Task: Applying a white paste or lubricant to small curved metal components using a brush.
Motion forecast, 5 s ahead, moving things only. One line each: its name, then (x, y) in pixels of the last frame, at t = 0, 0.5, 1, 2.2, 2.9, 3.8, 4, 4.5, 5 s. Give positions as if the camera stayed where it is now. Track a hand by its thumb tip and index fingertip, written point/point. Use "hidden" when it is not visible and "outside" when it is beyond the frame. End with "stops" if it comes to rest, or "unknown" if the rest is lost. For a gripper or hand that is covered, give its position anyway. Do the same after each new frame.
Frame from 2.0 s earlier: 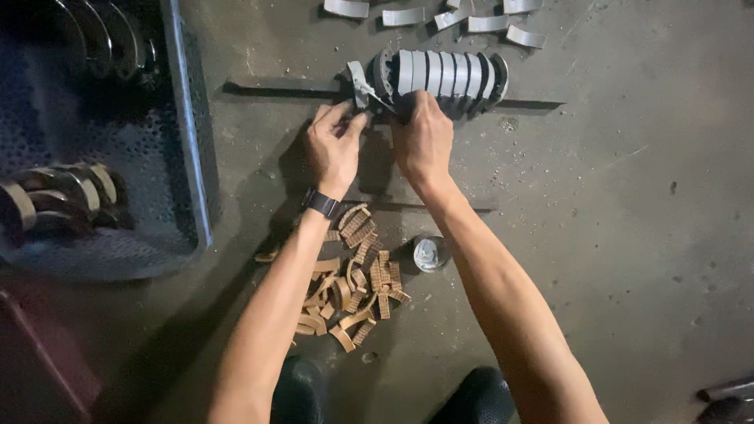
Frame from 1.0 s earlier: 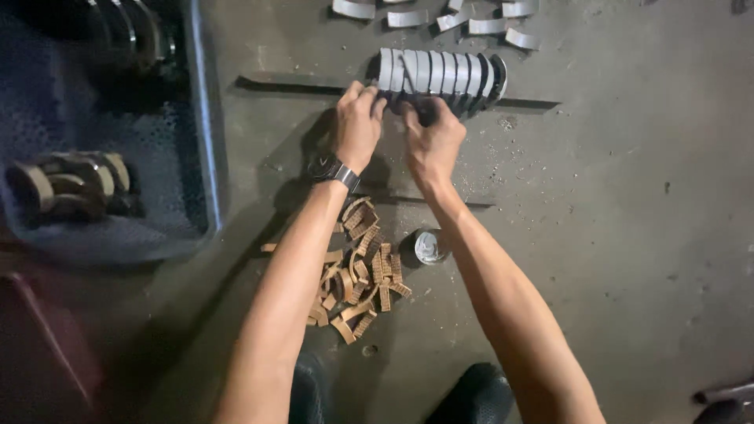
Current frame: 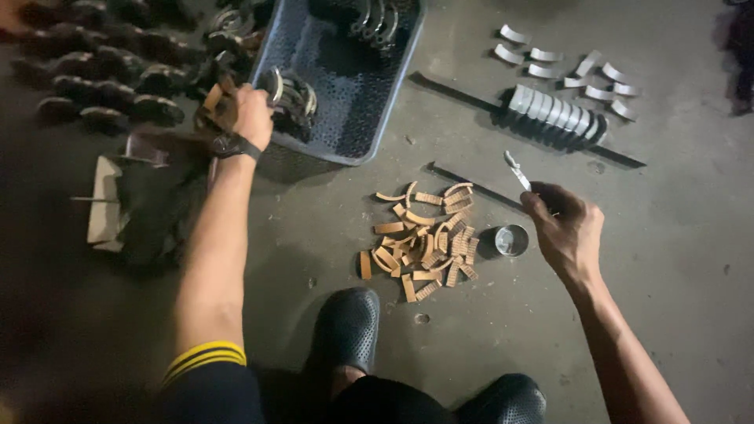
metal paste spatula: (524, 181) (550, 207) (530, 244) (544, 246) (593, 232) (549, 206) (549, 204) (509, 204) (494, 209)
curved metal brake shoe: (275, 86) (493, 178) (542, 217) (540, 232) (540, 236) (496, 95) (508, 97) (512, 90) (512, 90)
left hand: (264, 101)/(267, 96) (471, 214)/(476, 200) (514, 257)/(517, 238) (504, 271)/(512, 249) (496, 267)/(512, 253) (487, 115)/(484, 103) (490, 119)/(491, 108) (378, 132)/(375, 129) (302, 118)/(282, 107)
right hand: (533, 199)/(536, 187) (561, 224)/(557, 222) (544, 251)/(533, 253) (561, 260)/(557, 258) (589, 255)/(578, 254) (551, 226)/(550, 217) (551, 226)/(549, 217) (515, 226)/(520, 209) (505, 230)/(508, 213)

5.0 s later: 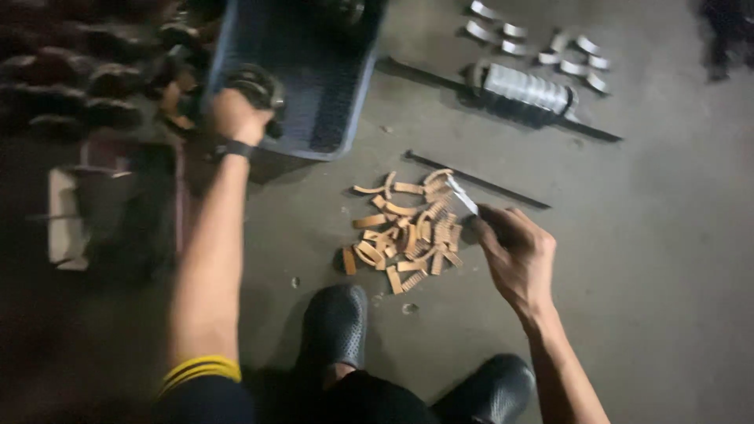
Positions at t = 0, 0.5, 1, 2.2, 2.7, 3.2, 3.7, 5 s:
metal paste spatula: (469, 203) (554, 213) (523, 252) (526, 242) (536, 242) (528, 246) (510, 255) (515, 253)
curved metal brake shoe: (250, 90) (417, 161) (534, 227) (534, 230) (535, 250) (532, 239) (531, 231) (528, 231)
left hand: (269, 116)/(247, 105) (390, 189)/(397, 183) (496, 259)/(500, 242) (490, 262)/(496, 243) (481, 271)/(493, 254) (483, 271)/(493, 256) (491, 265)/(493, 246) (490, 269)/(497, 253)
right hand: (481, 223)/(483, 206) (558, 233)/(572, 219) (540, 267)/(530, 269) (541, 257)/(538, 257) (551, 254)/(544, 266) (552, 254)/(552, 241) (531, 268)/(520, 267) (537, 269)/(528, 268)

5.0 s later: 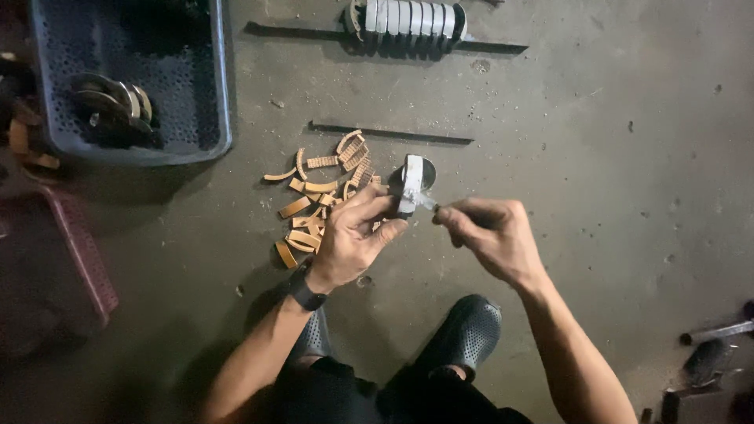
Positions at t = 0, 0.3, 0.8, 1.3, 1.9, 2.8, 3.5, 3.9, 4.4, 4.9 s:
metal paste spatula: (429, 204) (429, 213) (432, 206) (433, 201) (472, 171) (338, 55) (397, 81) (424, 162) (407, 192) (423, 185)
curved metal brake shoe: (410, 184) (406, 181) (405, 183) (415, 192) (415, 202) (302, 38) (322, 37) (331, 24) stops
left hand: (404, 229)/(408, 210) (400, 224)/(403, 203) (403, 223)/(401, 201) (404, 231)/(405, 210) (404, 241)/(412, 227) (316, 75)/(306, 66) (320, 81)/(319, 56) (382, 184)/(367, 124) (390, 206)/(393, 153) (401, 197)/(383, 146)
right hand: (451, 214)/(445, 215) (454, 222)/(450, 219) (452, 216)/(447, 213) (454, 213)/(454, 209) (471, 198)/(464, 201) (345, 72)/(358, 66) (393, 100)/(395, 105) (437, 167)/(437, 165) (422, 195)/(419, 195) (431, 196)/(427, 196)

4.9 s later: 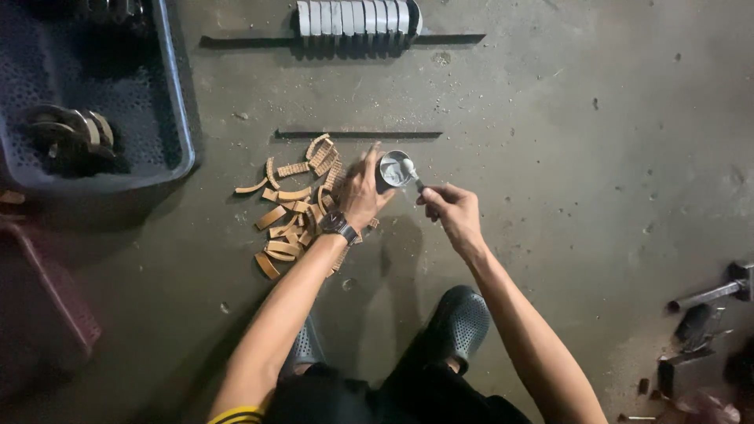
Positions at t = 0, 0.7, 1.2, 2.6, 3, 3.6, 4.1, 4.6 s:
metal paste spatula: (417, 180) (415, 179) (350, 164) (427, 204) (417, 236) (424, 215) (440, 207) (445, 136)
curved metal brake shoe: hidden hidden (57, 139) (381, 199) (390, 206) (401, 220) (411, 234) (385, 191)
left hand: (395, 192)/(374, 141) (276, 186)/(267, 168) (111, 146)/(84, 147) (392, 254)/(388, 234) (400, 257)/(395, 228) (397, 266)/(394, 242) (395, 274)/(398, 252) (376, 230)/(379, 212)
right hand: (427, 192)/(422, 191) (423, 195)/(429, 188) (363, 176)/(369, 154) (448, 221)/(443, 215) (436, 249)/(437, 242) (450, 230)/(446, 222) (463, 218)/(458, 225) (454, 160)/(453, 141)

